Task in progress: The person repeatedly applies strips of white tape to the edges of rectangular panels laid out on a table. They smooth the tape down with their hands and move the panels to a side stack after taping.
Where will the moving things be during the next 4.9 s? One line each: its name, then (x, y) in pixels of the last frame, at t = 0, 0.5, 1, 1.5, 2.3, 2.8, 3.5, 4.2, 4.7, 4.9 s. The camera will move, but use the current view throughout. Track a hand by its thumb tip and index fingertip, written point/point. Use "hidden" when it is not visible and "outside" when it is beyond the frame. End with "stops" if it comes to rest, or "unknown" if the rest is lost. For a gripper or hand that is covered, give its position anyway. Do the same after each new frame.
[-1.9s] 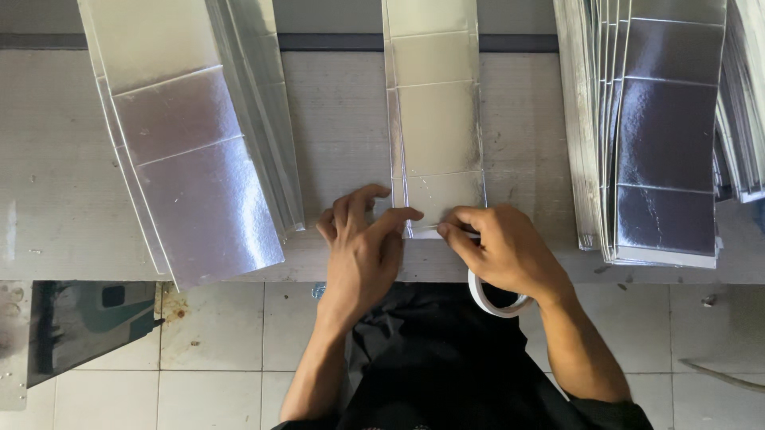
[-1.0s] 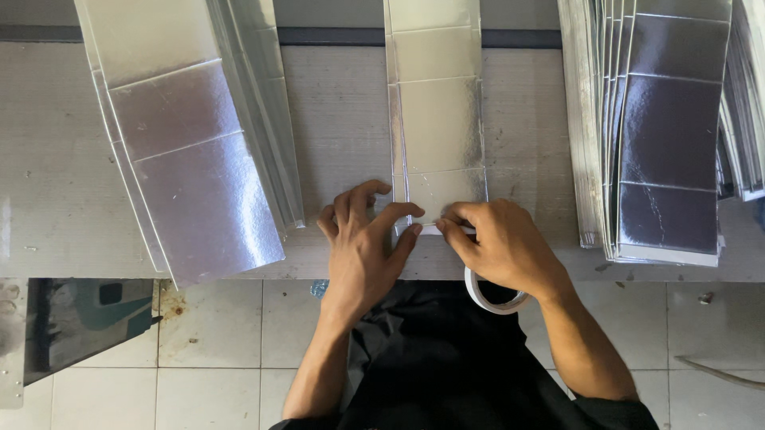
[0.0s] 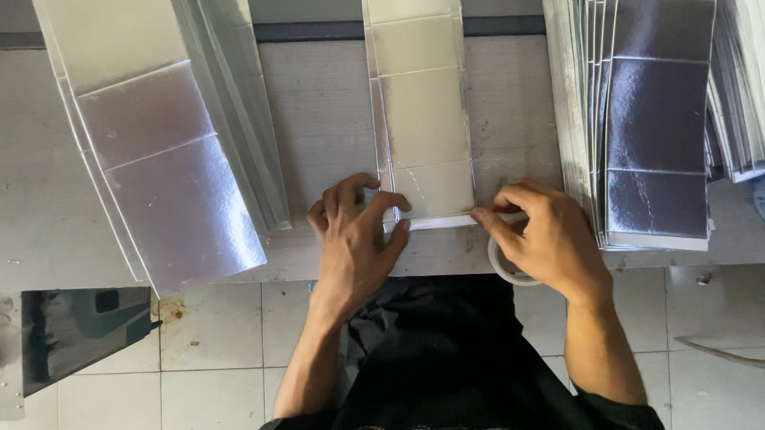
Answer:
silver foil panel: (426, 98) (426, 98) (426, 98) (426, 98) (426, 98) (426, 98) (424, 98) (386, 61) (675, 93) (665, 109)
left hand: (405, 228)/(405, 212) (406, 228)/(406, 212) (443, 223)/(414, 208) (409, 224)/(406, 212) (408, 214)/(411, 180) (470, 214)/(468, 159) (461, 234)/(472, 182) (402, 144)/(395, 107) (739, 257)/(740, 239) (673, 265)/(731, 254)
right hand: (477, 216)/(491, 219) (472, 216)/(491, 221) (466, 217)/(492, 221) (468, 217)/(493, 221) (478, 213)/(483, 226) (489, 207)/(481, 217) (515, 213)/(508, 223) (506, 203)/(504, 214) (514, 200)/(514, 208) (504, 224)/(502, 192)

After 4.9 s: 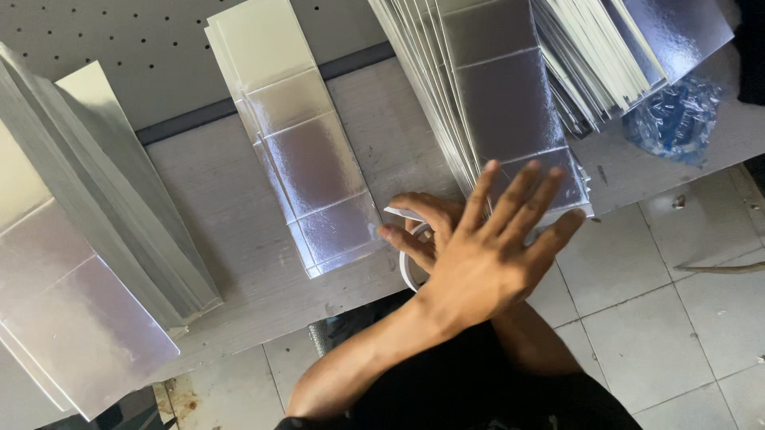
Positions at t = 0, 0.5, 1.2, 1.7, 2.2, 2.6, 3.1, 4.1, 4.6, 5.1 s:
white tape roll: (421, 260) (401, 294) (366, 299) (368, 299) (370, 301) (401, 287) (420, 276) (420, 276) (403, 293) (422, 291)
silver foil panel: (300, 127) (300, 127) (300, 127) (300, 127) (300, 127) (300, 127) (300, 127) (300, 127) (286, 159) (287, 161)
left hand: (545, 232)/(575, 211) (280, 263)/(291, 250) (292, 272)/(301, 259) (295, 273)/(299, 260) (311, 275)/(302, 259) (311, 275)/(302, 259) (313, 274)/(305, 258) (322, 264)/(320, 252) (335, 259)/(337, 219) (353, 259)/(339, 203)
right hand: (398, 240)/(394, 210) (364, 248)/(360, 255) (315, 268)/(327, 271) (315, 268)/(328, 267) (320, 262)/(331, 264) (345, 260)/(366, 256) (377, 248)/(394, 245) (370, 249)/(388, 244) (364, 243)/(380, 257) (369, 248)/(391, 261)

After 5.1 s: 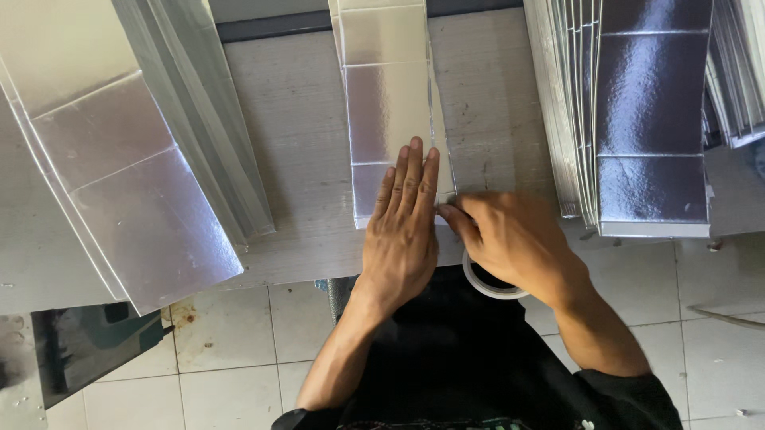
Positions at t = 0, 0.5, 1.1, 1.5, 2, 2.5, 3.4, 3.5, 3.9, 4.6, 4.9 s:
white tape roll: (495, 269) (480, 290) (521, 252) (525, 256) (529, 253) (534, 251) (508, 276) (491, 272) (438, 268) (423, 277) (427, 277)
silver foil panel: (388, 92) (388, 92) (389, 90) (395, 73) (681, 39) (664, 48) (614, 65) stops
left hand: (426, 217)/(434, 154) (425, 218)/(436, 158) (423, 233)/(425, 183) (426, 216)/(433, 176) (697, 236)/(712, 182) (673, 232)/(702, 207) (458, 230)/(463, 183) (372, 209)/(364, 162) (331, 225)/(343, 183) (340, 223)/(357, 209) (358, 223)/(359, 207)
right hand: (449, 210)/(465, 229) (440, 270)/(469, 284) (507, 178)/(493, 208) (509, 180)/(498, 213) (517, 198)/(504, 192) (534, 190)/(504, 211) (473, 222)/(459, 179) (475, 213)/(453, 216) (408, 237)/(416, 248) (380, 221)/(387, 228) (383, 222)/(389, 228)

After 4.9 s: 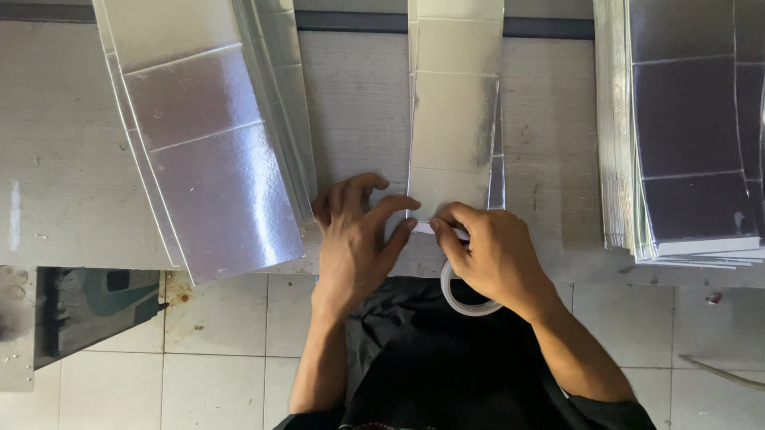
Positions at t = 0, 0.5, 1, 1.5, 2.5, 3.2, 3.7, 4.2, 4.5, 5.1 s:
white tape roll: (472, 285) (487, 282) (524, 279) (521, 281) (520, 281) (525, 322) (545, 287) (543, 286) (546, 290) (524, 234)
silver foil panel: (454, 103) (454, 103) (454, 103) (454, 103) (454, 103) (454, 103) (457, 101) (471, 50) (617, 54) (753, 122)
left hand: (411, 223)/(415, 207) (413, 223)/(420, 212) (414, 224)/(422, 210) (425, 224)/(426, 211) (469, 222)/(483, 188) (482, 223)/(508, 167) (481, 238)/(493, 189) (450, 180)/(487, 156) (691, 206)/(706, 161) (679, 268)/(709, 236)
right hand: (436, 225)/(438, 232) (434, 233)/(455, 222) (488, 235)/(502, 235) (485, 232)/(505, 240) (495, 225)/(502, 236) (501, 285)/(517, 302) (529, 228)/(527, 244) (528, 229)/(524, 239) (516, 235)/(520, 231) (526, 243)/(515, 221)

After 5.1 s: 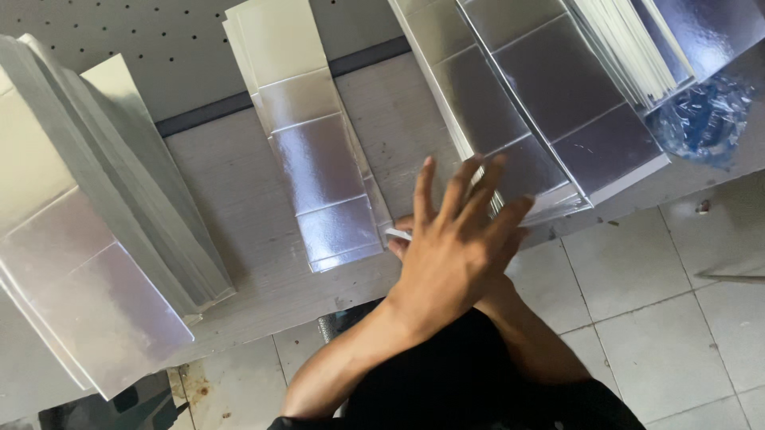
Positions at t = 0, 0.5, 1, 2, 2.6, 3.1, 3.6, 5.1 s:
white tape roll: (404, 241) (399, 294) (364, 299) (369, 301) (409, 285) (427, 274) (420, 276) (402, 308)
left hand: (518, 231)/(521, 196) (282, 263)/(283, 234) (292, 275)/(310, 254) (310, 269)/(311, 251) (314, 270)/(312, 252) (314, 269)/(312, 250) (314, 269)/(312, 251) (377, 235)/(361, 193)
right hand: (403, 250)/(398, 231) (366, 253)/(369, 267) (317, 264)/(327, 266) (319, 260)/(333, 260) (369, 259)/(384, 253) (388, 248)/(398, 245) (374, 252)/(399, 246) (376, 307)/(402, 302)

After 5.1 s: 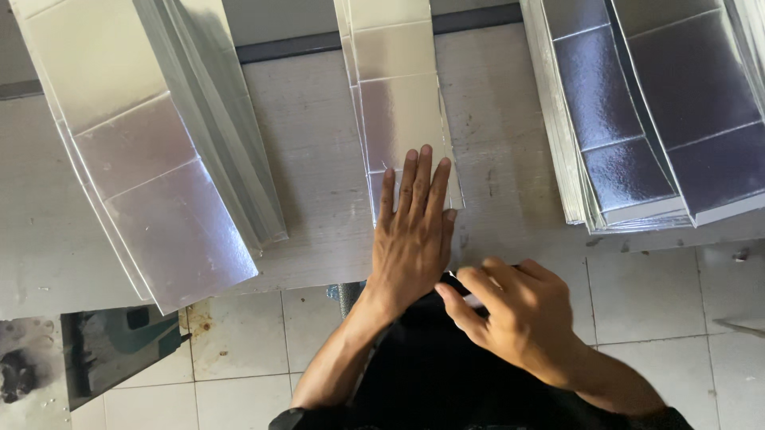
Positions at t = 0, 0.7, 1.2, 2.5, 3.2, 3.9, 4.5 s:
white tape roll: (469, 287) (507, 265) (475, 252) (439, 264) (434, 264) (481, 256) (490, 257)
silver foil panel: (400, 102) (404, 66) (646, 40) (611, 82) stops
left hand: (451, 208)/(446, 161) (418, 187)/(438, 165) (735, 198)/(733, 180) (354, 233)/(374, 217) (374, 229)/(375, 215) (376, 230)/(374, 214) (381, 230)/(379, 215)
right hand: (441, 280)/(469, 281) (506, 211)/(493, 192) (484, 235)/(475, 226) (396, 221)/(414, 247) (387, 228)/(398, 231) (442, 227)/(452, 225) (449, 222)/(468, 224)

